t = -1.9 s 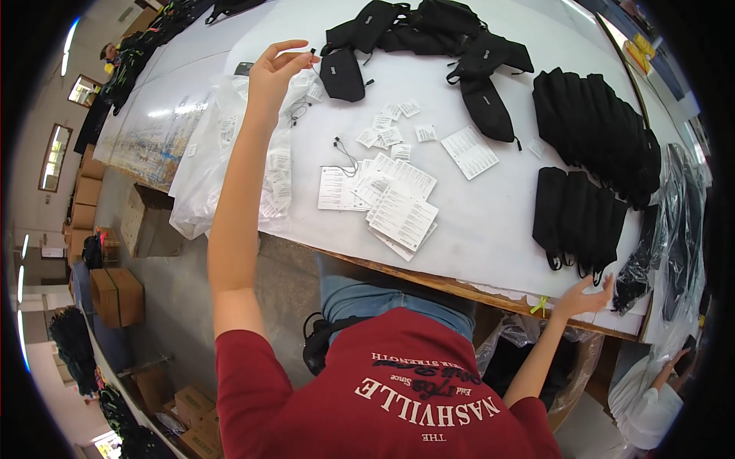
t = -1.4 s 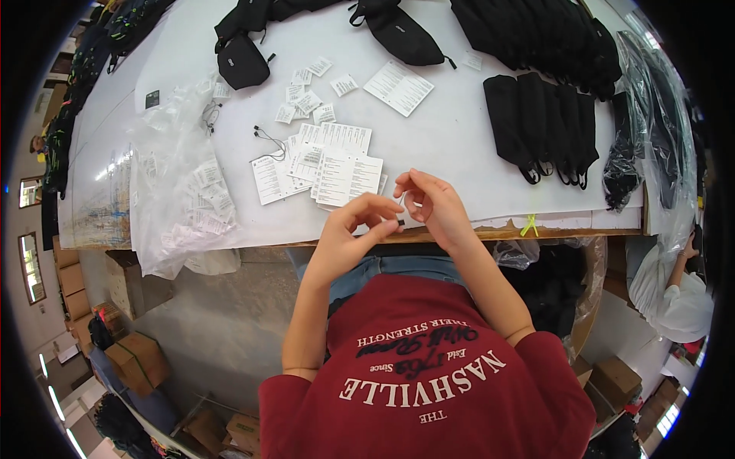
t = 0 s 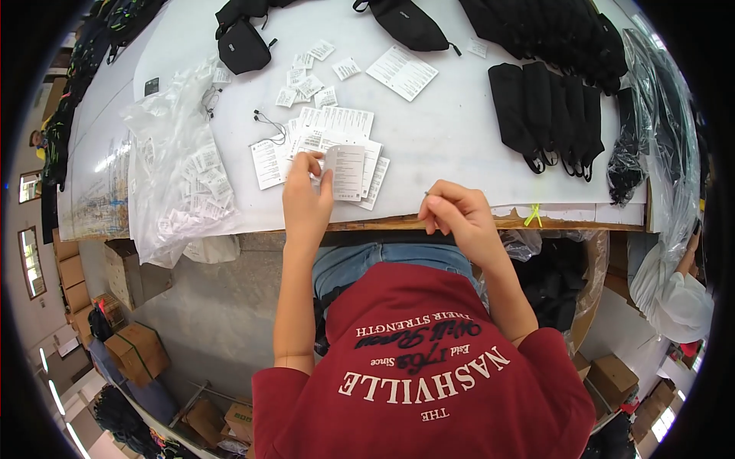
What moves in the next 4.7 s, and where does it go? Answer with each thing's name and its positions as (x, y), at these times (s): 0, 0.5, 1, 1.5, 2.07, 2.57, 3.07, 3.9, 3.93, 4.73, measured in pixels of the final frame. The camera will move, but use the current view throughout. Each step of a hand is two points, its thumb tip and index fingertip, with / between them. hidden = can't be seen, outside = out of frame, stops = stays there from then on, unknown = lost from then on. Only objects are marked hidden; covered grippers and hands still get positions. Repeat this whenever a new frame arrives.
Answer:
black zippered pouch: (410, 25) (410, 25) (410, 25) (410, 25) (410, 25) (439, 116) (438, 117) (398, 125) stops
folded black and white hang tag: (345, 172) (379, 216) (378, 225) (386, 242) (431, 182) (436, 202) (497, 191) (393, 189) (395, 189) (421, 205)
thin black tag string: (426, 197) (406, 199) (403, 205) (401, 217) (461, 170) (460, 188) (490, 195) (424, 174) (425, 176) (437, 224)
left hand: (328, 169)/(314, 166) (394, 210)/(392, 200) (391, 219)/(395, 198) (389, 214)/(393, 210) (411, 52)/(415, 35) (426, 73)/(414, 47) (453, 187)/(462, 176) (363, 180)/(361, 176) (365, 182)/(363, 178) (430, 234)/(428, 235)
right hand: (432, 196)/(424, 215) (411, 205)/(417, 210) (406, 212)/(410, 216) (405, 224)/(409, 220) (458, 180)/(454, 187) (463, 209)/(463, 212) (492, 199)/(491, 200) (481, 165)/(485, 149) (480, 167)/(483, 152) (444, 215)/(445, 190)

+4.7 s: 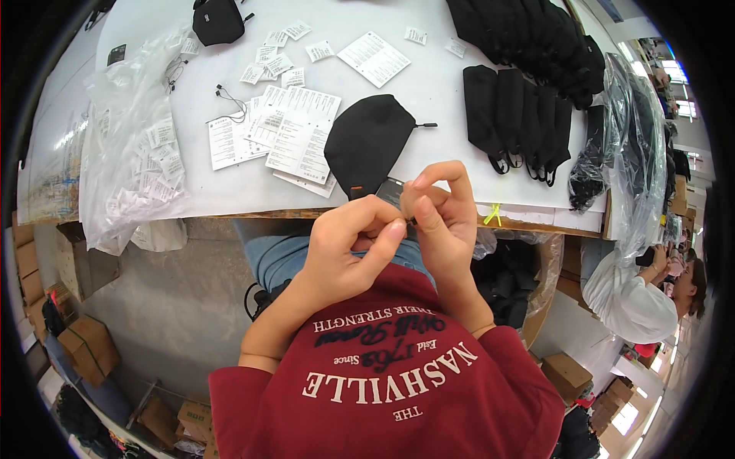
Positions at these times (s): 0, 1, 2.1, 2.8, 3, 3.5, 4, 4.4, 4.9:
black zippered pouch: (367, 140) (384, 161) (399, 216) (390, 218) (390, 225) (367, 248) (340, 244) (336, 244) (349, 248)
folded black and white hang tag: (390, 193) (422, 208) (459, 266) (454, 266) (458, 269) (428, 270) (412, 290) (480, 182) (448, 154)
thin black tag string: (405, 215) (469, 266) hidden hidden hidden hidden hidden (431, 217) (427, 202)
left hand: (397, 225)/(393, 226) (465, 282)/(460, 272) (369, 231)/(393, 218) (363, 237)/(388, 224) (363, 240)/(388, 228) (342, 265)/(340, 253) (331, 263)/(338, 249) (321, 255)/(325, 246) (337, 268)/(342, 256)
right hand: (415, 205)/(416, 180) (422, 173)/(403, 170) (424, 222)/(438, 216) (414, 229)/(425, 225) (414, 230)/(423, 229) (480, 233)/(414, 237) (406, 308)/(387, 277) (488, 191)/(452, 166) (458, 158)/(445, 167)

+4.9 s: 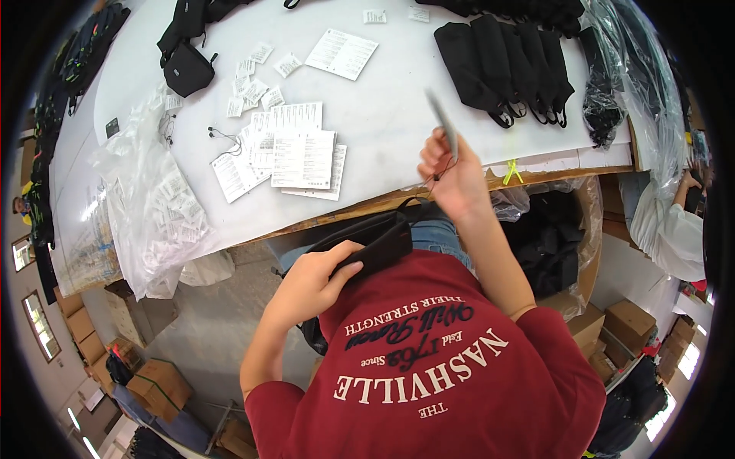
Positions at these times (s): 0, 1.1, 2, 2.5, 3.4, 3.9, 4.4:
black zippered pouch: (367, 243) (369, 229) (377, 176) (315, 147) (343, 162) (336, 153) (360, 177)
small white sachet: (272, 98) (272, 98) (343, 149) hidden hidden hidden hidden
left hand: (360, 266)/(363, 252) (359, 246)/(356, 232) (365, 157)/(357, 137) (320, 157)/(319, 135) (338, 154)/(348, 142) (308, 149)/(329, 139) (321, 195)/(298, 165)
right hand: (454, 125)/(442, 138) (382, 232)/(390, 221) (413, 199)/(420, 184) (395, 167)/(398, 171) (393, 190)/(395, 179) (389, 210)/(362, 174) (417, 182)/(412, 132)

